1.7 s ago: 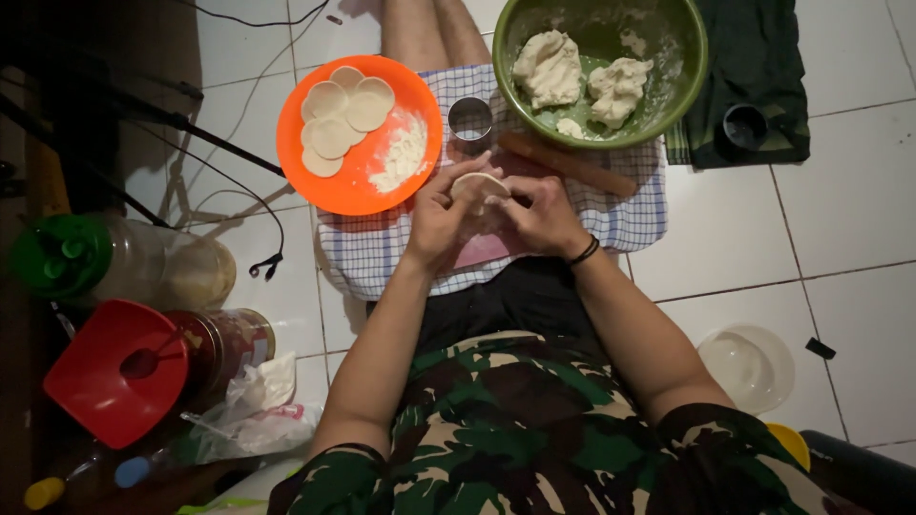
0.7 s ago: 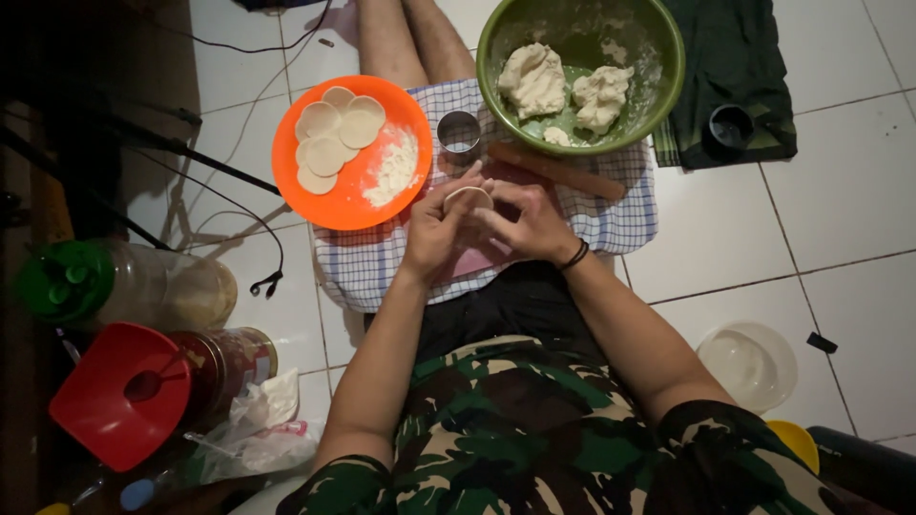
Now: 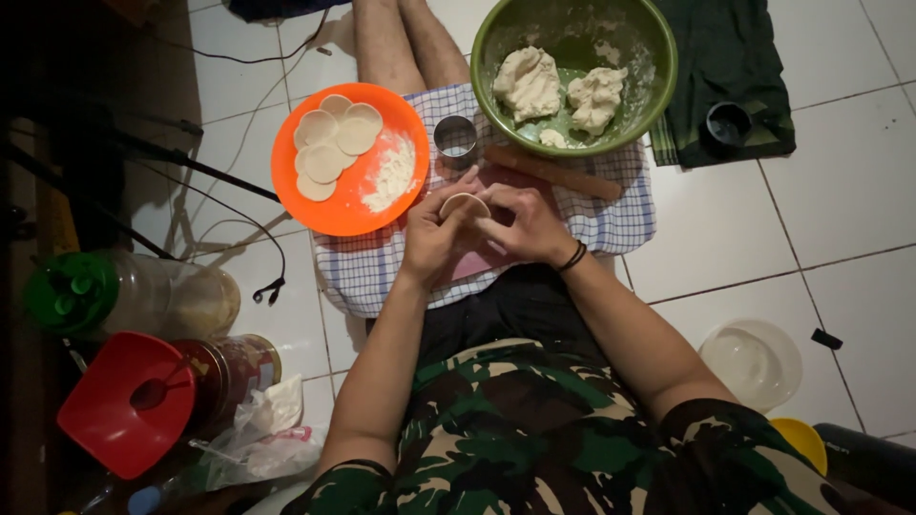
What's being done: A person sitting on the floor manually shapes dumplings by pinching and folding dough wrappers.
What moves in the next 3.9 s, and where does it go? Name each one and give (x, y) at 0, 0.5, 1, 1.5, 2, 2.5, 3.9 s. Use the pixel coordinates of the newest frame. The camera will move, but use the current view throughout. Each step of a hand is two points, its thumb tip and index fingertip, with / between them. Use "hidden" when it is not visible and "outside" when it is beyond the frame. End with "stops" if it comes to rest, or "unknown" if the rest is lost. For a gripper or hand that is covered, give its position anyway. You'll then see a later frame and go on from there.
left hand: (475, 202)/(475, 183) (477, 200)/(471, 175) (472, 204)/(467, 176) (473, 199)/(479, 188) (479, 206)/(487, 202) (474, 197)/(483, 199) (463, 191)/(465, 174)

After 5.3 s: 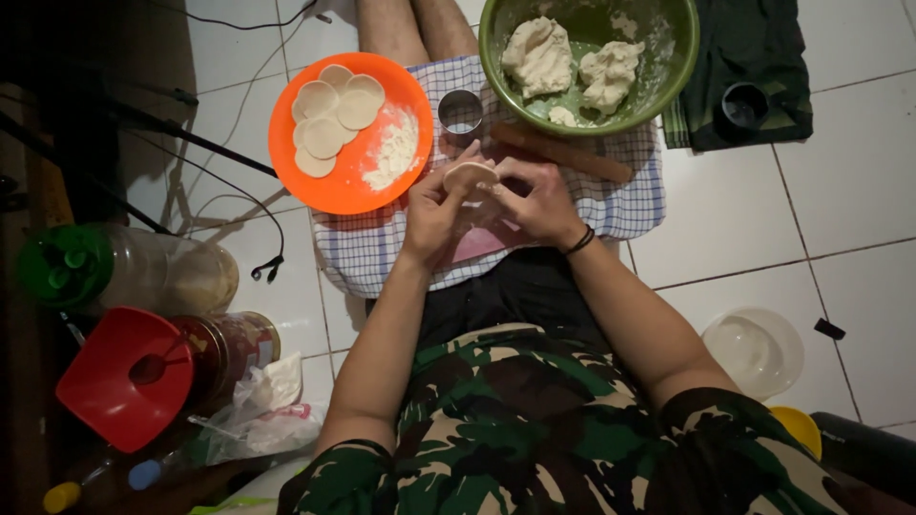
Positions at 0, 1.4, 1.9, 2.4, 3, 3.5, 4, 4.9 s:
left hand: (478, 178)/(489, 169) (472, 168)/(477, 162) (483, 179)/(487, 169) (471, 170)/(478, 161) (478, 176)/(474, 161) (459, 165)/(461, 161) (481, 192)/(462, 155) (468, 175)/(459, 157)
right hand: (484, 188)/(485, 187) (482, 184)/(483, 177) (490, 190)/(483, 171) (484, 190)/(481, 174) (494, 187)/(486, 172) (474, 216)/(473, 157) (488, 196)/(485, 154) (490, 188)/(488, 160)

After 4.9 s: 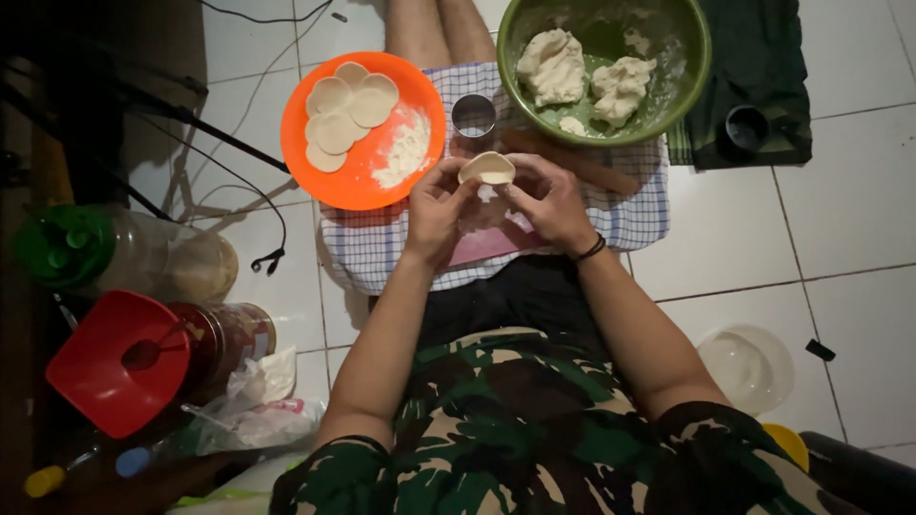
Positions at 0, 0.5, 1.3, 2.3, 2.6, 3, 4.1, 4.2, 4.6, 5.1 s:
small round dough wrapper: (487, 169) (482, 174) (489, 175) (494, 178) (489, 187) (487, 189) (497, 179) (493, 179) (500, 174) (483, 173)
left hand: (480, 179)/(472, 160) (490, 180)/(481, 162) (483, 174)/(480, 169) (486, 186)/(485, 161) (485, 186)/(479, 164) (469, 173)/(471, 172) (491, 181)/(484, 183) (485, 181)/(480, 182) (486, 174)/(486, 166) (474, 171)/(469, 152)
right hand: (500, 193)/(500, 165) (495, 185)/(493, 170) (503, 182)/(496, 175) (506, 183)/(506, 173) (501, 187)/(499, 180) (488, 200)/(486, 159) (499, 186)/(496, 176) (496, 190)/(492, 171) (504, 182)/(501, 166) (487, 203)/(482, 159)

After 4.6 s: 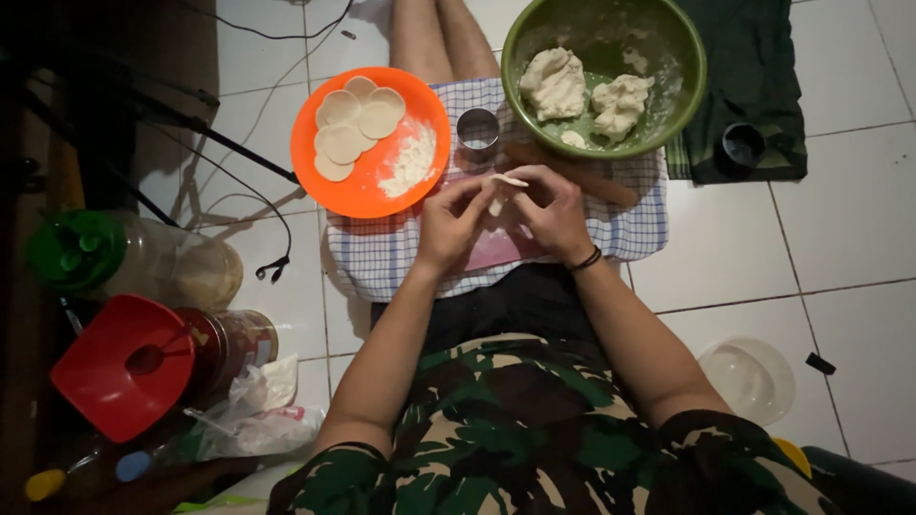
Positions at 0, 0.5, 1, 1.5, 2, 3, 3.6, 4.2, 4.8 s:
small round dough wrapper: (504, 185) (487, 183) (495, 187) (500, 191) (493, 185) (498, 194) (492, 199) (498, 204) (506, 200)
left hand: (490, 184)/(490, 176) (478, 182)/(474, 163) (493, 193)/(486, 172) (489, 190)/(488, 183) (484, 182)/(482, 180) (493, 188)/(489, 167) (489, 188)/(486, 172) (495, 195)/(492, 185) (498, 199)/(503, 190)
right hand: (508, 192)/(505, 177) (490, 212)/(486, 169) (497, 194)/(495, 180) (500, 198)/(498, 187) (485, 207)/(492, 173) (494, 211)/(497, 161) (487, 218)/(486, 165) (494, 215)/(486, 164) (499, 210)/(493, 184)

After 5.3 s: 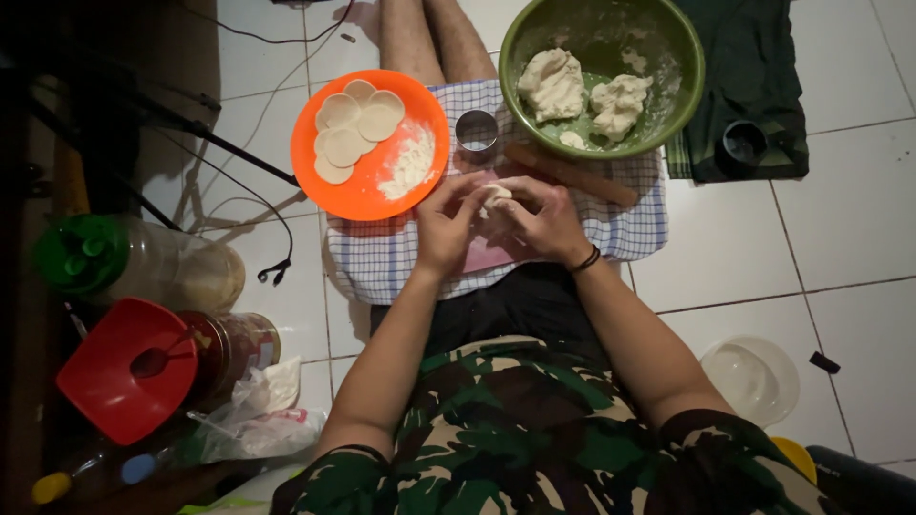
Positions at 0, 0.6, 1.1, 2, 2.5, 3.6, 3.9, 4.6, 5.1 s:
left hand: (490, 193)/(484, 173) (498, 199)/(496, 189) (479, 187)/(482, 178) (487, 196)/(490, 186) (486, 193)/(494, 177) (477, 195)/(487, 183) (479, 195)/(489, 183) (484, 194)/(495, 180) (477, 199)/(484, 190)
right hand: (495, 207)/(493, 187) (498, 202)/(500, 186) (490, 210)/(491, 174) (489, 216)/(488, 179) (495, 212)/(491, 171) (487, 208)/(481, 176) (487, 209)/(481, 178) (479, 218)/(481, 170) (483, 212)/(485, 169)

